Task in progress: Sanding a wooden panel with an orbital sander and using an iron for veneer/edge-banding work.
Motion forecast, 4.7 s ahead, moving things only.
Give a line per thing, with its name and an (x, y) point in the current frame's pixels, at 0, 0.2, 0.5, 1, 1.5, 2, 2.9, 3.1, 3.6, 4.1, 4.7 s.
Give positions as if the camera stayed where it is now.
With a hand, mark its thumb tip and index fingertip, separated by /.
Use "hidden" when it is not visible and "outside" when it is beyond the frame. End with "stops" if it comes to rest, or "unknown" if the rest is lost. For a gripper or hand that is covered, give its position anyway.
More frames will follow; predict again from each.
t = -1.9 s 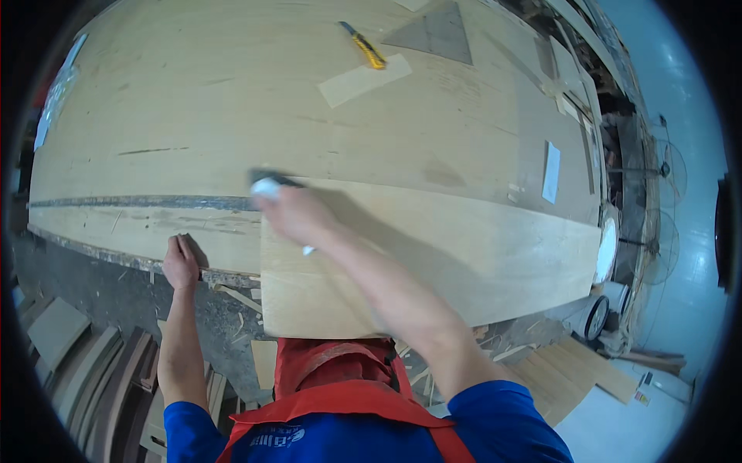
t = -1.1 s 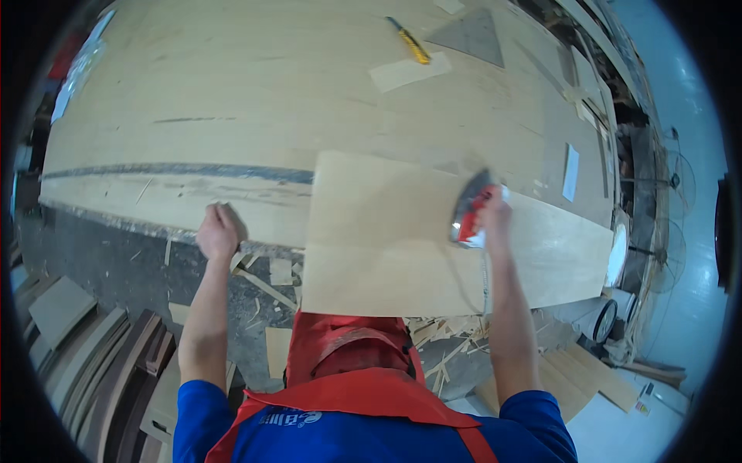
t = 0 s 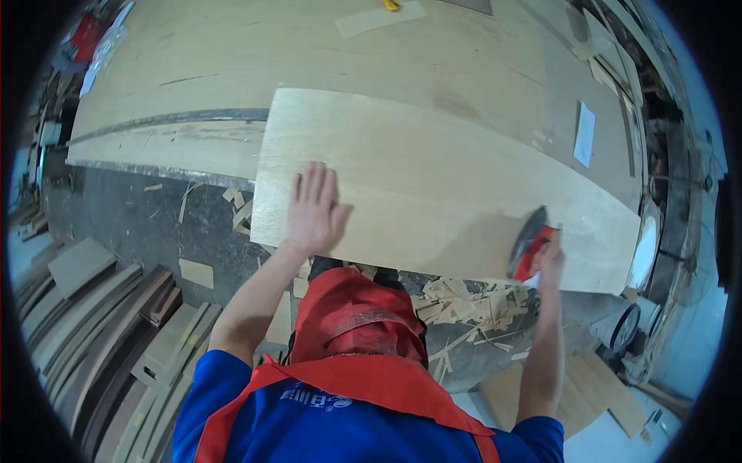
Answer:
red and white electric iron: (531, 247) (447, 226) (383, 208) (370, 199) (333, 191) (316, 183) (459, 228) (528, 250) (273, 235) (494, 278) (451, 229)
left hand: (341, 203)/(326, 170) (350, 231)/(345, 196) (226, 159)/(214, 147) (222, 145)/(218, 136) (224, 149)/(222, 140) (223, 146)/(220, 140) (215, 148)/(215, 141) (214, 149)/(213, 143) (219, 144)/(216, 136) (324, 180)/(306, 156) (332, 180)/(309, 156)
right hand: (553, 233)/(539, 239) (452, 217)/(456, 221) (382, 210)/(395, 214) (375, 203)/(382, 206) (339, 195)/(346, 197) (311, 185)/(323, 186) (466, 216)/(461, 224) (560, 233)/(540, 245) (245, 248)/(272, 244) (509, 269)/(494, 272) (450, 225)/(454, 229)

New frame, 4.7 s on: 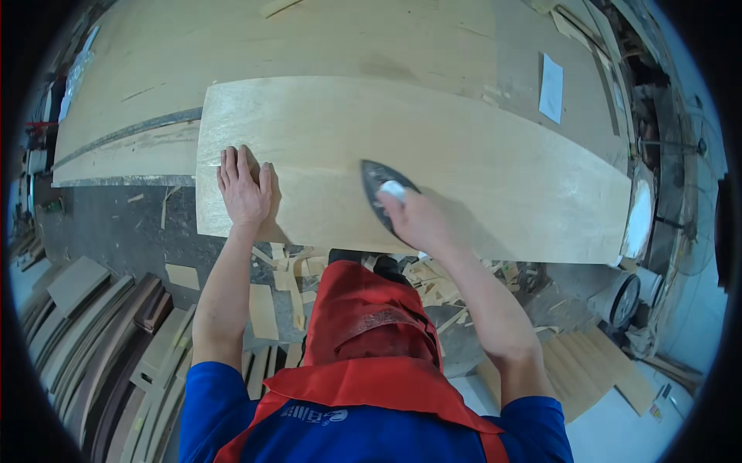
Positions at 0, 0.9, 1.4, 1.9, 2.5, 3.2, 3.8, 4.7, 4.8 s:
red and white electric iron: (392, 199) (393, 184) (292, 163) (494, 199) (445, 192) (374, 179) (340, 161) (573, 225) (571, 223)
left hand: (263, 165)/(239, 146) (274, 157)/(242, 147) (228, 181)/(221, 165) (302, 158)/(266, 145) (307, 157)/(272, 143) (290, 163)/(263, 151) (249, 170)/(222, 163) (420, 146)/(413, 113) (419, 144)/(413, 111)
right hand: (387, 195)/(399, 199) (398, 193)/(400, 187) (286, 178)/(303, 176) (502, 195)/(500, 200) (454, 206)/(457, 199) (375, 184)/(385, 182) (324, 150)/(343, 159) (589, 214)/(571, 220) (592, 215)/(574, 221)

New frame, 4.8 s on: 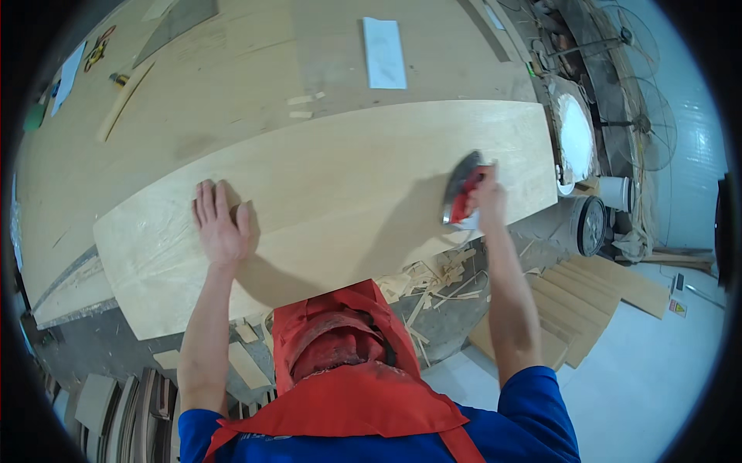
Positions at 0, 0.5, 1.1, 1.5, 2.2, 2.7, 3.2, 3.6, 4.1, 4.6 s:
red and white electric iron: (465, 191) (441, 191) (440, 182) (526, 163) (546, 157) (467, 108) (540, 124) (517, 191) (553, 199) (507, 214)
left hand: (240, 204)/(218, 180) (223, 211)/(206, 188) (356, 174)/(343, 142) (372, 165)/(361, 136) (372, 166)/(361, 137) (366, 169)/(357, 140) (368, 170)/(359, 141) (368, 166)/(359, 137) (365, 163)/(359, 134) (435, 205)/(441, 174)
right hand: (490, 170)/(469, 186) (445, 174)/(443, 198) (446, 159)/(443, 187) (541, 145)/(528, 164) (564, 141)/(551, 153) (468, 85)/(466, 112) (557, 105)/(545, 119) (528, 176)/(516, 193) (564, 188)/(550, 199) (511, 219)/(504, 222)

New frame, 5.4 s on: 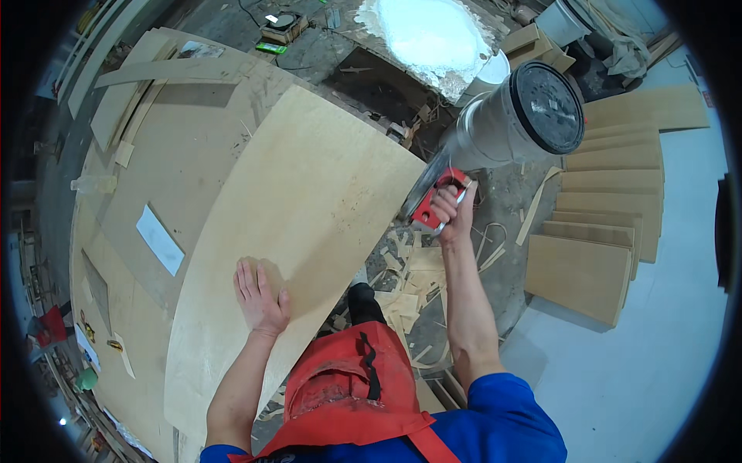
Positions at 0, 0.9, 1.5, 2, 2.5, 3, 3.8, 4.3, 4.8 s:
red and white electric iron: (437, 196) (265, 281) (188, 295) (173, 349) (180, 431) (229, 461) (253, 264) (368, 161) (411, 182)
left hand: (283, 289)/(258, 263) (286, 326)/(255, 307) (212, 398)/(199, 404) (217, 406)/(206, 407) (234, 424)/(240, 422) (247, 432)/(252, 424) (342, 368)/(346, 361) (313, 303)/(303, 287) (265, 236)/(234, 228)
right hand: (474, 186)/(453, 199) (262, 249)/(294, 260) (178, 263)/(201, 269) (157, 322)/(179, 328) (173, 435)/(178, 424) outside/(235, 454) (239, 240)/(273, 255) (364, 124)/(377, 153) (408, 168)/(423, 181)

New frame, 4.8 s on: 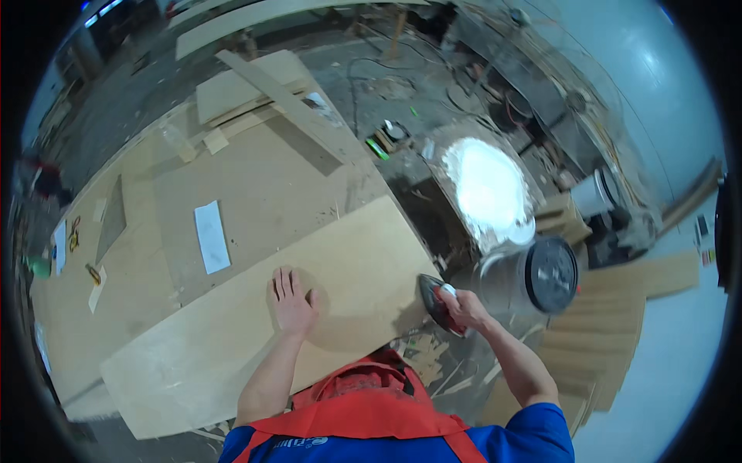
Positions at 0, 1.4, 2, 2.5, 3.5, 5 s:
red and white electric iron: (442, 304) (317, 183) stops
green blade case: (377, 147) (377, 147) (377, 147) (387, 159) (336, 327) (332, 349)
left hand: (310, 293)/(290, 272) (304, 305)/(287, 283) (307, 304)/(290, 283) (311, 295)/(294, 276) (335, 321)/(341, 321) (343, 345)/(334, 335)
right hand: (442, 294)/(446, 307) (352, 192)/(354, 186) (378, 161)/(381, 172) (399, 165)/(400, 174) (383, 279)/(372, 290) (358, 315)/(363, 315)

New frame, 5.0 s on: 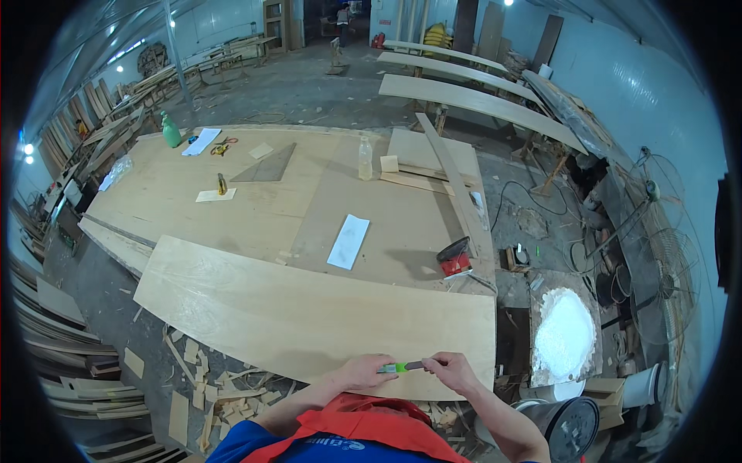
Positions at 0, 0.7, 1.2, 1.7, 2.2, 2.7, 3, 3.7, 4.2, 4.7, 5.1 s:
green blade case: (392, 368) (399, 372) (398, 373) (429, 377) (444, 369) (442, 371) (439, 372) (505, 294) (483, 255) (502, 258) (502, 258)
loose utility knife blade: hidden hidden hidden hidden (477, 375) (472, 378) (461, 383) (519, 407) (496, 441) (517, 403) (457, 358)
left hand: (395, 376)/(392, 366) (400, 380)/(401, 368) (397, 382)/(402, 371) (423, 384)/(431, 372) (437, 379)/(449, 363) (435, 381)/(447, 365) (434, 383)/(446, 367) (510, 291)/(499, 294) (489, 238)/(480, 240) (440, 354)/(450, 337) (350, 363)/(357, 339)
right hand: (425, 361)/(426, 365) (416, 373)/(422, 376) (431, 376)/(432, 374) (458, 384)/(459, 383) (496, 381)/(495, 379) (488, 382)/(487, 380) (483, 381)/(480, 382) (512, 419)/(511, 418) (489, 448)/(491, 446) (509, 410)/(508, 409) (456, 368)/(459, 365)

